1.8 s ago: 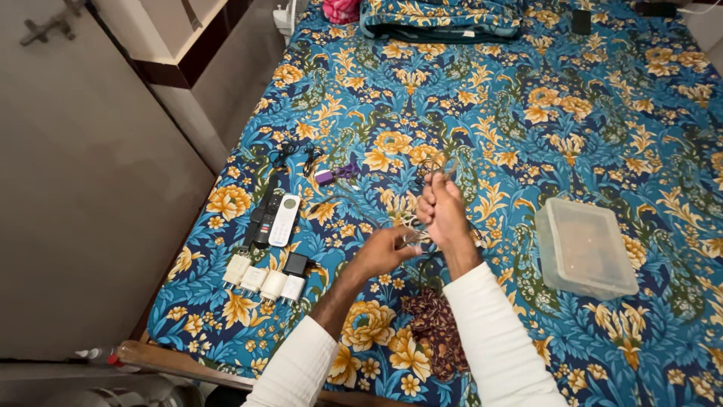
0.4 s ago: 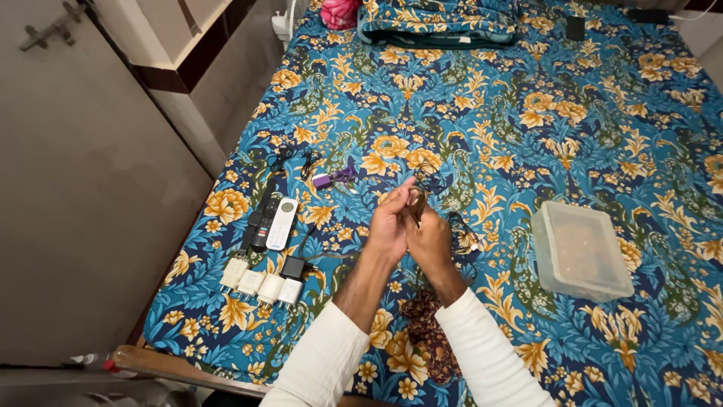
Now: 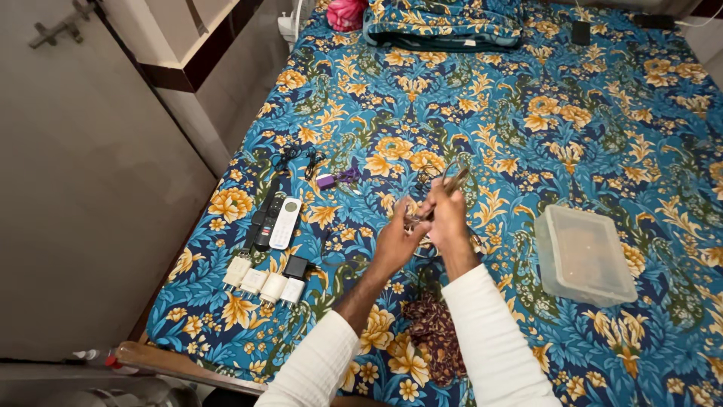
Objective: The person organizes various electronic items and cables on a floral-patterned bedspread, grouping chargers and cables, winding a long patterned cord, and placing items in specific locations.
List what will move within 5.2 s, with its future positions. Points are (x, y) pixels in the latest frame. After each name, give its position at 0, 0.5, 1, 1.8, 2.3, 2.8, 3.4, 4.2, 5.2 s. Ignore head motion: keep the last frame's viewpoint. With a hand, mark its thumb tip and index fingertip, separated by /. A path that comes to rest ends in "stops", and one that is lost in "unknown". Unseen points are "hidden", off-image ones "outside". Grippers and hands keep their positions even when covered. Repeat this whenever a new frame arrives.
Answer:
long brown patterned cord: (443, 192) (416, 195) (410, 208) (425, 199) (438, 183) (398, 239) (407, 224) (408, 222) (395, 228)
left hand: (418, 223)/(401, 200) (394, 210)/(398, 209) (401, 195)/(405, 190) (411, 235)/(404, 212) (392, 248)/(387, 259) (400, 232)/(395, 229) (398, 235)/(402, 244) (398, 235)/(399, 231) (387, 231)/(395, 234)
right hand: (437, 179)/(435, 187) (405, 214)/(411, 209) (398, 217)/(403, 219) (415, 185)/(411, 189) (421, 193)/(426, 200) (391, 252)/(394, 254) (395, 240)/(412, 222) (400, 220)/(395, 229) (390, 242)/(389, 223)

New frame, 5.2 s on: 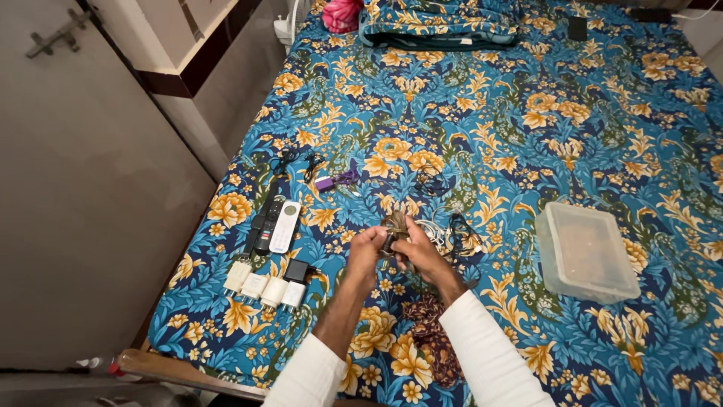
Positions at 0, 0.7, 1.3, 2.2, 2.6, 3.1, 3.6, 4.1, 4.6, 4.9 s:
long brown patterned cord: (394, 230) (397, 220) (402, 225) (397, 235) (399, 246) (398, 250) (410, 259) (411, 262) (413, 260) (400, 246)
left hand: (386, 233)/(394, 235) (386, 238)/(388, 229) (397, 246)/(394, 251) (409, 251)/(402, 241) (408, 261)/(390, 249) (409, 263)/(404, 251) (425, 280)/(404, 276) (421, 284)/(409, 268) (427, 279)/(412, 265) (406, 256)/(390, 246)
right hand: (389, 243)/(388, 224) (397, 231)/(391, 218) (405, 228)/(398, 215) (387, 247)/(385, 222) (397, 237)/(407, 238) (391, 241)/(410, 247) (394, 234)/(413, 249) (394, 230)/(409, 244) (401, 228)/(416, 243) (402, 240)/(419, 243)

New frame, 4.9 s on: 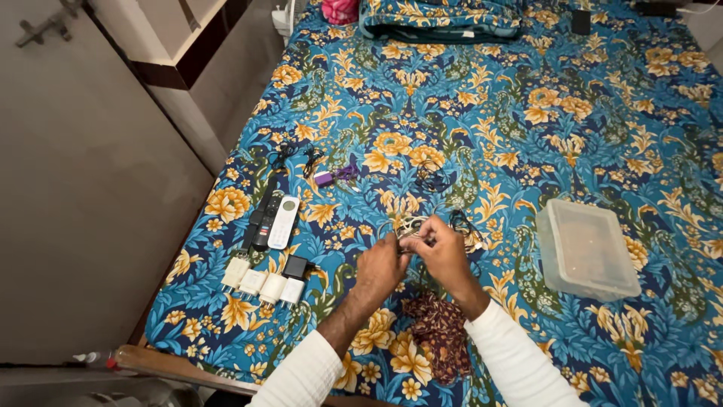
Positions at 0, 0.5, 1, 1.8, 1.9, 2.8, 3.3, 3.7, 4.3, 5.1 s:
long brown patterned cord: (403, 243) (406, 241) (393, 217) (386, 221) (386, 219) (384, 231) (393, 227) (386, 232) (392, 239) (379, 243)
left hand: (408, 252)/(392, 243) (405, 246)/(398, 232) (404, 231)/(399, 230) (381, 213)/(396, 210) (364, 213)/(396, 212) (375, 210)/(389, 221) (376, 232)/(372, 225) (374, 226)/(370, 223) (374, 246)/(376, 238) (363, 248)/(368, 245)
right hand: (405, 237)/(422, 240) (399, 241)/(401, 235) (427, 201)/(431, 194) (393, 211)/(391, 190) (396, 218)/(398, 194) (380, 240)/(374, 217) (393, 242)/(389, 222) (378, 261)/(383, 236) (394, 260)/(392, 255) (381, 238)/(377, 240)

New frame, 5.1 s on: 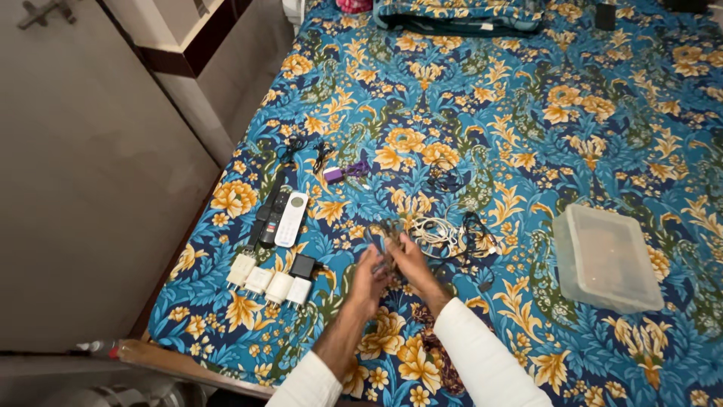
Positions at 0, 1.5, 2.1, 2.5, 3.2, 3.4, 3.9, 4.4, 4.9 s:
long brown patterned cord: (386, 244) (374, 244) (370, 236) (368, 230) (348, 161) (344, 122) (350, 130) (339, 139) (339, 139)
left hand: (370, 249)/(375, 245) (372, 268)/(357, 218) (369, 248)/(354, 229) (377, 250)/(364, 227) (347, 173)/(341, 159) (346, 129)/(338, 115) (361, 137)/(342, 119) (369, 222)/(364, 219) (366, 251)/(366, 253)
right hand: (389, 239)/(384, 241) (389, 269)/(393, 251) (373, 242)/(372, 234) (370, 235)/(370, 236) (377, 256)/(372, 246) (378, 255)/(375, 244) (378, 253)/(372, 243) (372, 253)/(370, 245) (403, 240)/(395, 237)

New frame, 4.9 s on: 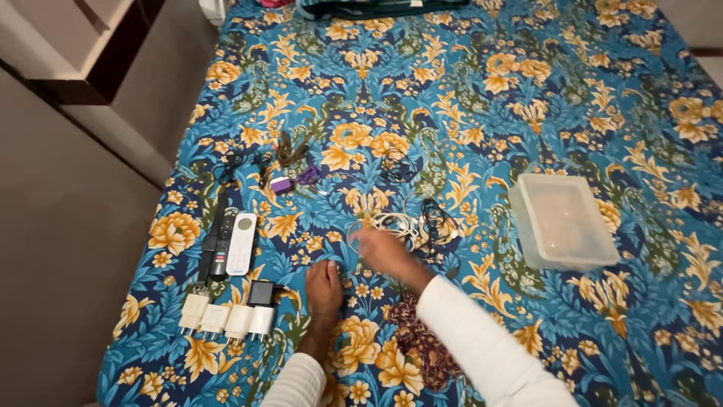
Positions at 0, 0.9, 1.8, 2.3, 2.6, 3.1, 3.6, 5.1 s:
long brown patterned cord: (288, 153) (292, 146) (358, 153) (387, 155) (404, 185) (362, 177) (369, 185) (366, 175)
left hand: (331, 263)/(331, 265) (338, 267)/(335, 269) (354, 164)/(364, 166) (381, 237)/(381, 194) (414, 251)/(415, 250) (341, 166)/(354, 180) (346, 197)/(332, 180) (359, 201)/(369, 199)
right hand: (367, 246)/(359, 244) (300, 152)/(299, 148) (358, 139)/(352, 134) (410, 145)/(399, 165) (397, 146)/(385, 166) (380, 190)/(382, 198) (404, 191)/(390, 198) (374, 222)/(360, 225)

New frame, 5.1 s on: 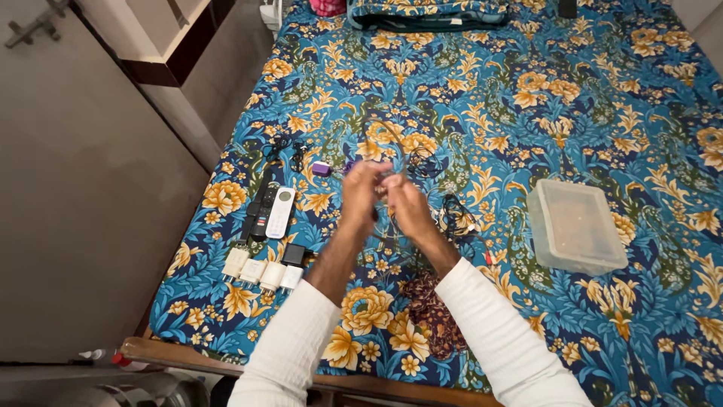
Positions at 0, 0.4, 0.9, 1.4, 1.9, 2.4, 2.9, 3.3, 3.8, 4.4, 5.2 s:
long brown patterned cord: (390, 141) (367, 159) (387, 163) (385, 191) (348, 173) (384, 184) (374, 177) (420, 187) (386, 154) (376, 177) (401, 181)
left hand: (381, 165)/(390, 166) (340, 142)/(349, 152) (379, 167)/(393, 170) (375, 156)/(382, 163) (184, 117)/(189, 116) (381, 158)/(379, 149) (259, 171)/(266, 167) (362, 172)/(377, 136) (365, 149)/(373, 160) (357, 146)/(378, 164) (395, 181)/(403, 202)
right hand: (394, 184)/(380, 189) (404, 229)/(413, 177) (385, 176)/(385, 177) (390, 198)/(390, 189) (480, 203)/(483, 217) (383, 148)/(391, 161) (452, 195)/(455, 202) (430, 182)/(414, 174) (406, 174)/(399, 174) (376, 186)/(372, 177) (395, 177)/(407, 170)

